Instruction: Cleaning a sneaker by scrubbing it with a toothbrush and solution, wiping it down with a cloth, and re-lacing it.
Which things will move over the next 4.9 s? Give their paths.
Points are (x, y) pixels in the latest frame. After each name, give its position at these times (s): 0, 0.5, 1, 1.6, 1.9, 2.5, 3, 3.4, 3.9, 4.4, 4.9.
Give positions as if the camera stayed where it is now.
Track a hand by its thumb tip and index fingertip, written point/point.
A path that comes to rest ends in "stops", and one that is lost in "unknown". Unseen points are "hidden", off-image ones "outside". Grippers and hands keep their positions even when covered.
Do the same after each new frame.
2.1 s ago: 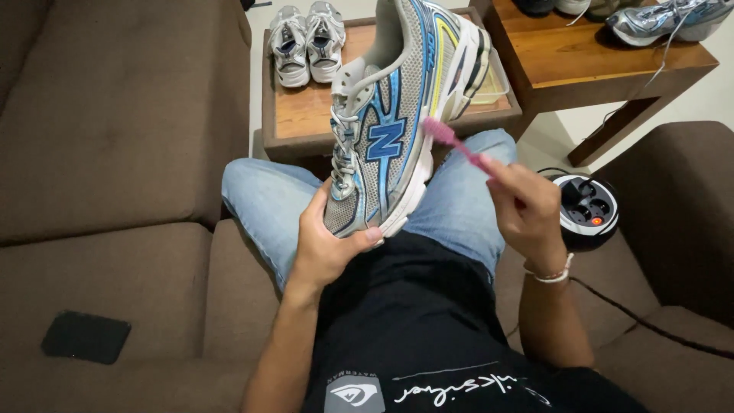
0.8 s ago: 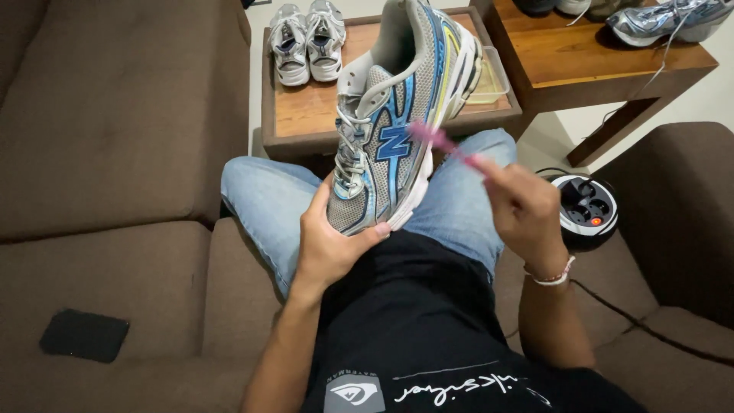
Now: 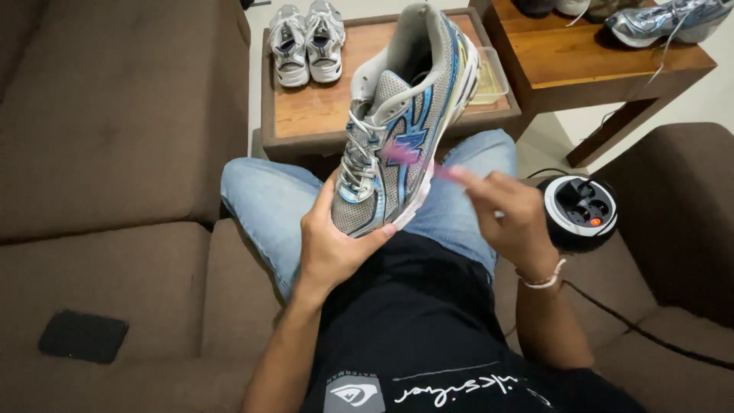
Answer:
grey and blue New Balance sneaker: (401, 123) (401, 121) (394, 119) (389, 115) (387, 115) (385, 115) (385, 115) (381, 113) stops
pink toothbrush: (431, 168) (425, 184) (416, 209) (450, 164) (446, 166) (442, 177) (445, 170) (423, 192) (411, 206) (419, 199) (421, 189)
left hand: (399, 228)/(347, 163) (396, 228)/(346, 165) (396, 224)/(346, 161) (386, 228)/(350, 170) (386, 225)/(349, 168) (386, 225)/(351, 169) (387, 226)/(349, 169) (387, 221)/(342, 166) (388, 216)/(326, 161) stops
right hand: (471, 187)/(451, 170) (466, 197)/(445, 185) (462, 211)/(437, 204) (481, 193)/(459, 179) (483, 189)/(465, 167) (476, 196)/(454, 181) (480, 192)/(459, 174) (464, 202)/(442, 190) (460, 206)/(434, 201) (463, 206)/(439, 196) (464, 203)/(439, 190)

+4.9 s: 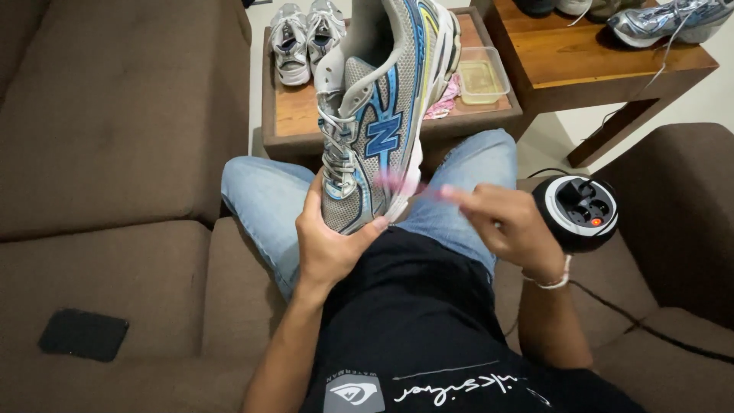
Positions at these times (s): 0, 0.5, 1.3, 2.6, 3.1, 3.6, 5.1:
grey and blue New Balance sneaker: (381, 112) (382, 113) (403, 125) (374, 110) (373, 110) (381, 113) (424, 132)
pink toothbrush: (422, 188) (437, 169) (488, 128) (412, 181) (406, 197) (418, 197) (492, 147)
left hand: (390, 219)/(331, 162) (390, 224)/(336, 166) (389, 244)/(357, 176) (383, 212)/(323, 160) (386, 213)/(323, 159) (387, 217)/(328, 161) (400, 249)/(369, 177)
right hand: (465, 203)/(441, 189) (473, 190)/(454, 174) (511, 167)/(507, 143) (458, 198)/(433, 183) (450, 203)/(426, 193) (458, 204)/(436, 192) (515, 167)/(504, 148)

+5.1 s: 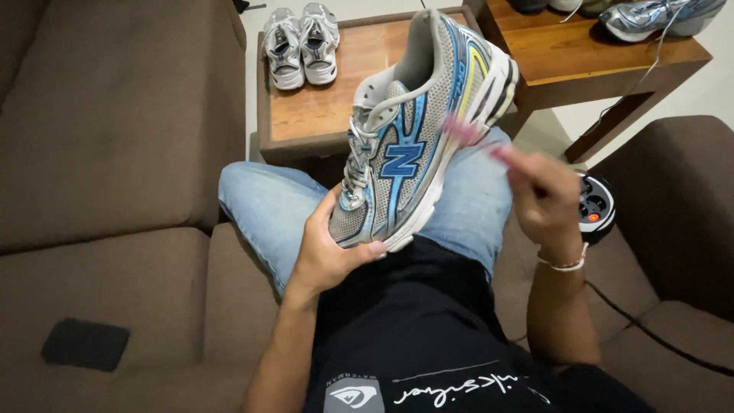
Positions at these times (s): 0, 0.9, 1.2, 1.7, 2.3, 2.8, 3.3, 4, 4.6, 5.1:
grey and blue New Balance sneaker: (415, 132) (413, 131) (411, 130) (400, 125) (405, 131) (401, 129) (394, 123) (404, 135) (396, 170) (387, 112)
pink toothbrush: (484, 145) (461, 150) (479, 130) (453, 143) (454, 139) (470, 128) (439, 148) (517, 95) (453, 77) (475, 66)
left hand: (394, 250)/(362, 179) (393, 245)/(360, 176) (398, 242)/(357, 171) (394, 233)/(348, 167) (396, 235)/(348, 166) (396, 233)/(348, 168) (389, 232)/(345, 169) (381, 245)/(348, 176) (340, 247)/(338, 172) (325, 135)/(289, 110)
right hand: (507, 164)/(496, 146) (491, 172)/(475, 155) (503, 161)/(492, 139) (478, 165)/(464, 147) (482, 167)/(469, 144) (488, 162)/(479, 139) (470, 174)/(453, 152) (521, 133)/(521, 120) (470, 153)/(438, 131) (460, 120)/(439, 97)

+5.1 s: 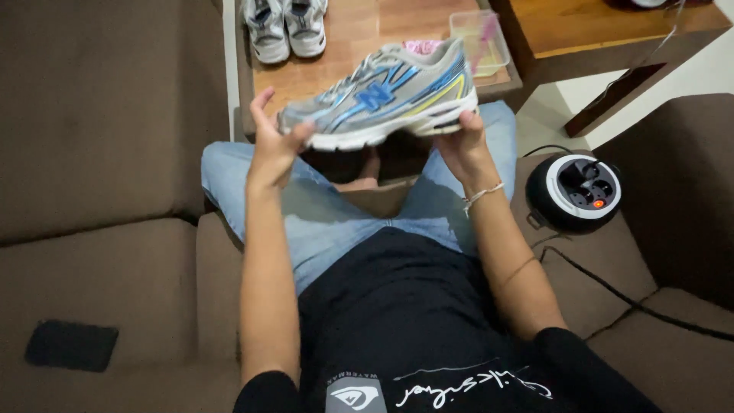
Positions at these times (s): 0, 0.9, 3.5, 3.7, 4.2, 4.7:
grey and blue New Balance sneaker: (384, 98) (387, 60) (351, 71) (347, 76) (337, 43) (336, 51)
pink toothbrush: (484, 46) (458, 98) (376, 55) stops
pink patterned cloth: (422, 49) (422, 49) (422, 49) (422, 49) (424, 49) (337, 27)
left hand: (315, 123)/(273, 94) (420, 72)/(363, 69) (348, 94)/(325, 87) (347, 94)/(311, 79) (380, 90)/(344, 55) (361, 81)/(340, 49)
right hand: (465, 107)/(442, 79) (388, 139)/(438, 114) unknown

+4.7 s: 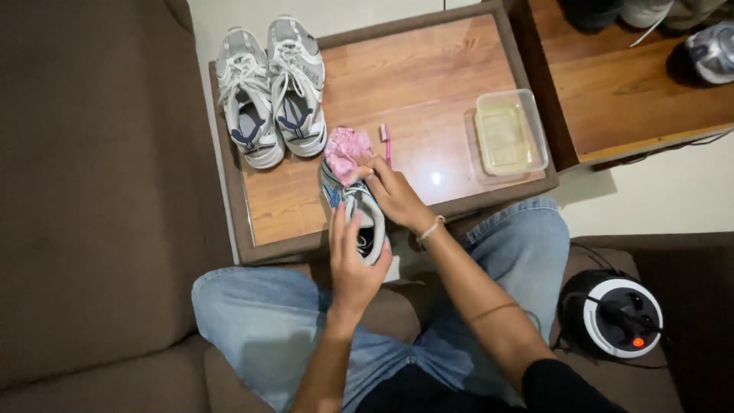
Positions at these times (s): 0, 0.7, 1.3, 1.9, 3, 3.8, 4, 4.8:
grey and blue New Balance sneaker: (353, 209) (342, 192) (343, 194) (373, 193) (343, 181) (365, 167) (355, 177) (361, 183)
pink patterned cloth: (349, 154) (359, 188) (363, 196) (439, 156) (346, 168) (375, 220) (377, 234) (446, 152)
left hand: (383, 241)/(358, 212) (333, 252)/(315, 226) (337, 256)/(318, 225) (394, 250)/(354, 222) (389, 249)/(387, 245) (370, 250)/(349, 249) (376, 247)/(339, 244) (382, 241)/(361, 254)
right hand: (365, 173)/(358, 170) (369, 224)/(355, 219) (348, 208)/(337, 204) (467, 151)/(460, 139) (341, 204)/(331, 208) (383, 266)/(377, 264) (401, 268)/(393, 270) (416, 203)/(410, 194)

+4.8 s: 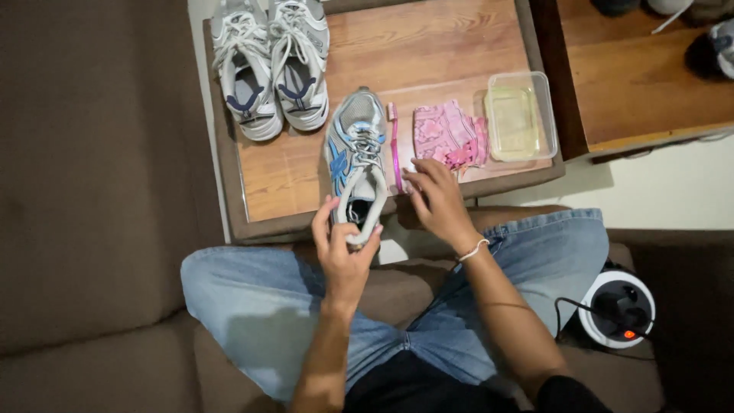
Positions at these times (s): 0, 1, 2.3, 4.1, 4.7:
grey and blue New Balance sneaker: (357, 164) (348, 37) (350, 44) (339, 66) (339, 66)
pink toothbrush: (396, 149) (392, 135) hidden (400, 176) (400, 176)
grey and blue sneaker with loose lace: (723, 48) (723, 48) (723, 48) hidden (509, 90)
left hand: (377, 225)/(354, 238) (382, 84)/(362, 92) (270, 119)/(244, 93) unknown
right hand: (413, 187)/(406, 177) (390, 155)/(399, 147) (342, 108)/(358, 80) unknown

